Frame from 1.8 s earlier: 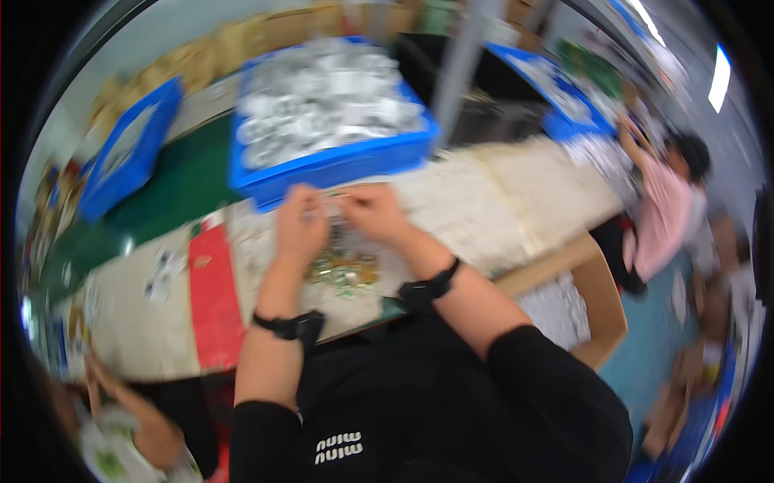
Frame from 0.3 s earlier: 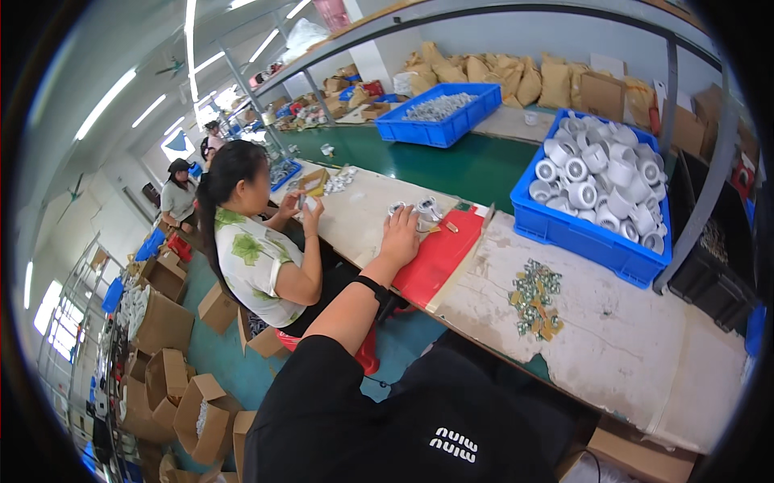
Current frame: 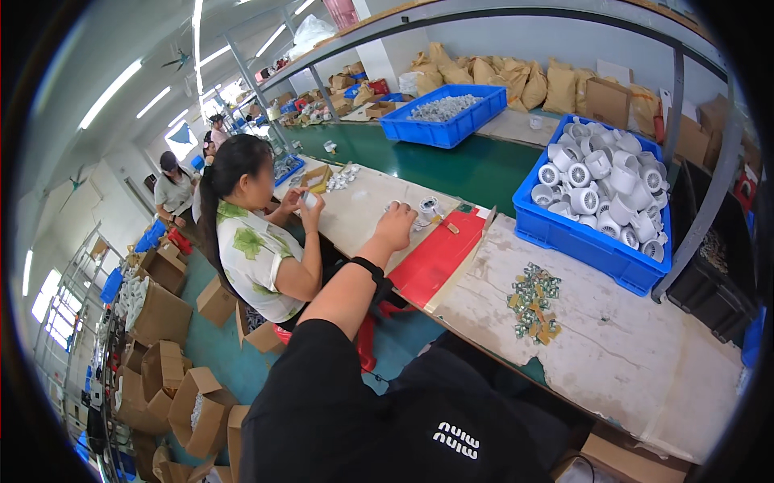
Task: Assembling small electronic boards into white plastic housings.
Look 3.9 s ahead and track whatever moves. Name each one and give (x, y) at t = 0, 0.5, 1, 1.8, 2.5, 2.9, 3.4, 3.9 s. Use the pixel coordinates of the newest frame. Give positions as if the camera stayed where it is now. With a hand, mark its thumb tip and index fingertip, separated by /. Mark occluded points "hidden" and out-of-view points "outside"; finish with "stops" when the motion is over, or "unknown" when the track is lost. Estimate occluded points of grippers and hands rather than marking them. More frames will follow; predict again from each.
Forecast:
white fan housing with wired motor: (395, 213) (412, 236) (400, 240) stops
pair of white plastic housings: hidden hidden hidden outside (627, 224) (573, 188) hidden hidden
left hand: (403, 232)/(413, 212) (413, 258)/(420, 235) (451, 292)/(459, 274) (448, 289)/(455, 276) (454, 284)/(455, 273) (445, 285)/(445, 282) (441, 263)/(445, 245) (506, 328)/(519, 314)
right hand: (640, 358)/(639, 358) (633, 440)/(629, 441) (622, 440)/(616, 441) outside (594, 252)/(619, 222) (548, 219)/(560, 201) outside (583, 469)/(599, 475)

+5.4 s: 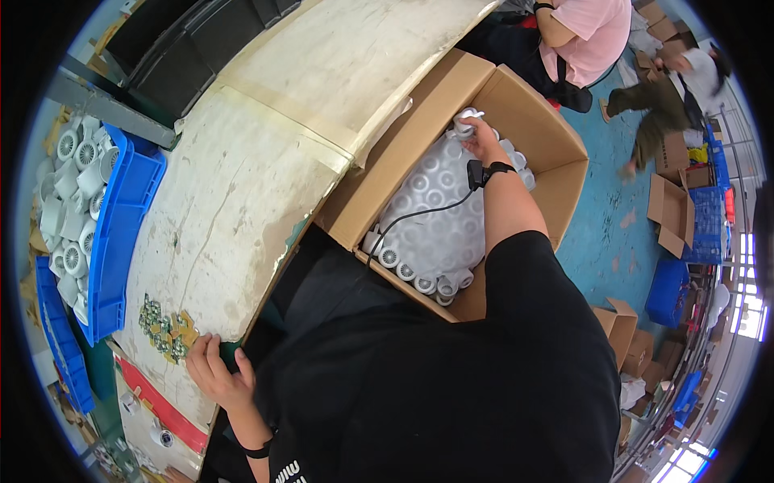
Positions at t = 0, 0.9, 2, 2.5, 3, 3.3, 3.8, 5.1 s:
white plastic fan housing: (466, 123) (464, 127) (75, 267) (102, 318) (120, 299) (132, 323) (148, 310) (145, 317)
white plastic fan housing: hidden hidden hidden hidden (129, 209) (148, 258) stops
white plastic fan housing: hidden hidden hidden hidden (211, 218) (186, 252) (188, 265) (188, 265)
white wired motor insert: hidden hidden (408, 1) (408, 1) (408, 1) (408, 1) (408, 1) (151, 299)
left hand: (233, 347)/(214, 338) (240, 348)/(219, 340) (245, 347)/(235, 347) (169, 370)/(156, 347) (119, 303)/(117, 288) (135, 322)/(120, 300) (160, 307)/(122, 296) (147, 323)/(136, 287)
right hand: (457, 120)/(457, 117) (468, 115)/(460, 117) (88, 281)/(71, 252) (126, 343)/(85, 310) (216, 233)/(193, 191) (195, 262)/(169, 217) (238, 111)/(247, 55) (172, 309)/(127, 299)

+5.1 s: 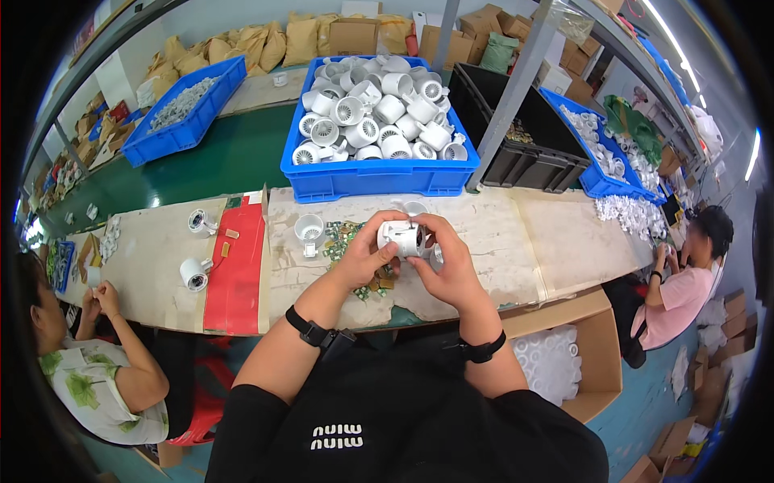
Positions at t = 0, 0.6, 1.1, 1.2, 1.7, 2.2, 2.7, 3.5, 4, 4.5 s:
white plastic fan housing: (394, 238) (389, 248) (365, 258) (359, 257) (369, 270) hidden hidden hidden hidden hidden
white wired motor insert: (417, 239) (412, 247) (386, 252) (377, 251) hidden hidden hidden hidden hidden hidden
left hand: (399, 243)/(404, 220) (399, 253)/(411, 226) (360, 221)/(381, 216) (355, 210)/(369, 200) (380, 225)/(387, 222) (397, 250)/(404, 252) (403, 260)/(407, 254) (402, 255)/(403, 255) stops
right hand: (416, 260)/(417, 220) (412, 267)/(413, 233) (391, 269)/(406, 237) (391, 280)/(399, 264) (412, 254)/(414, 254) (419, 245)/(416, 247) stops

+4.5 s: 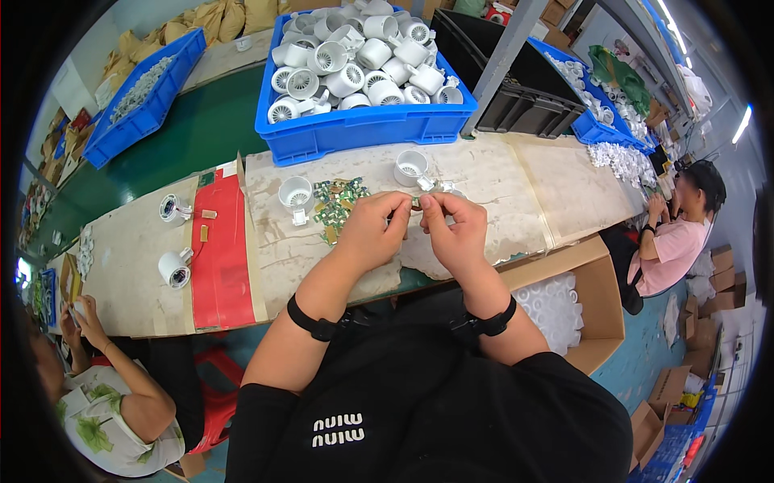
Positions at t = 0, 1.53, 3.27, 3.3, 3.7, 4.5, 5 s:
thin white packing sheet: (550, 310) (550, 310) (527, 316) (526, 315) (565, 288) (537, 247) (651, 319)
left hand: (408, 206)/(412, 211) (413, 216)/(415, 221) (189, 242)/(179, 223) (186, 243)/(175, 224) (293, 256)/(295, 234) (515, 273)/(521, 244) (454, 326)/(462, 328)
right hand: (421, 199)/(420, 203) (428, 204)/(424, 212) (518, 332)/(536, 325) (518, 331)/(532, 325) (580, 284)/(582, 276) (534, 248)/(530, 230) (646, 300)/(637, 313)

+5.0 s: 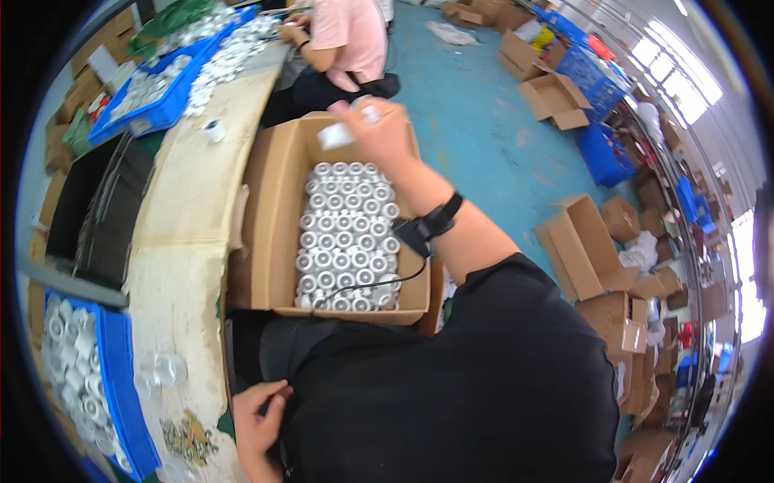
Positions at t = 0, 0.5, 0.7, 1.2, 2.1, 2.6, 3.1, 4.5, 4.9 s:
white plastic fan housing: (178, 473) (178, 473) (178, 473) (178, 473) (151, 466) (150, 465) (150, 464) (160, 452) (162, 452)
thin white packing sheet: (347, 126) (480, 253) (477, 274) hidden hidden hidden hidden hidden hidden
white wired motor insert: (214, 130) (214, 130) (214, 130) (214, 130) (106, 326) (140, 451) (144, 454) hidden hidden
left hand: (277, 400)/(281, 391) (266, 368)/(268, 369) (276, 349)/(274, 348) (200, 452)/(189, 447) (145, 469)/(144, 461) (150, 468)/(139, 450) (157, 473)/(139, 446) (136, 445)/(131, 435) (137, 438)/(137, 431)
right hand: (334, 114)/(349, 130) (472, 257)/(483, 237) (477, 208)/(487, 193) (184, 276)/(169, 287) (122, 322)/(97, 307) (161, 441)/(135, 440) (166, 449)/(137, 445) (174, 425)/(169, 423) (136, 414)/(129, 408)

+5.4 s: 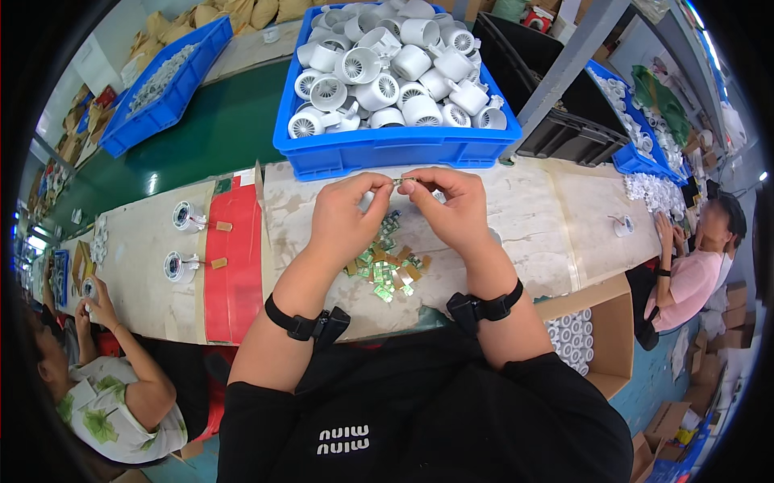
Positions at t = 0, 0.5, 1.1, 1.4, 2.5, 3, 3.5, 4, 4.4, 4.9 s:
white plastic fan housing: hidden hidden hidden hidden (408, 262) (270, 249) (185, 239) stops
small circuit board: (399, 182) (403, 182) (400, 191) (396, 191) (432, 209) (358, 226) (283, 246) (219, 265) stops
white wired motor insert: (623, 226) (623, 226) (623, 226) (623, 226) (623, 226) (584, 206) (504, 175) (408, 179) (377, 193) (374, 197)
left hand: (389, 190)/(390, 185) (389, 189)/(387, 185) (390, 202)/(388, 202) (391, 202)/(390, 201) (420, 219)/(420, 228) (242, 241)/(234, 219) (267, 200)/(264, 170) (387, 211)/(381, 164) (389, 215)/(373, 168) (378, 221)/(377, 178)
right hand: (408, 186)/(406, 179) (407, 187)/(407, 185) (406, 195)/(402, 196) (408, 201)/(406, 199) (438, 222)/(436, 226) (615, 219)/(631, 198) (502, 190)/(507, 155) (413, 187)/(419, 157) (388, 213)/(387, 164) (381, 218)/(383, 176)

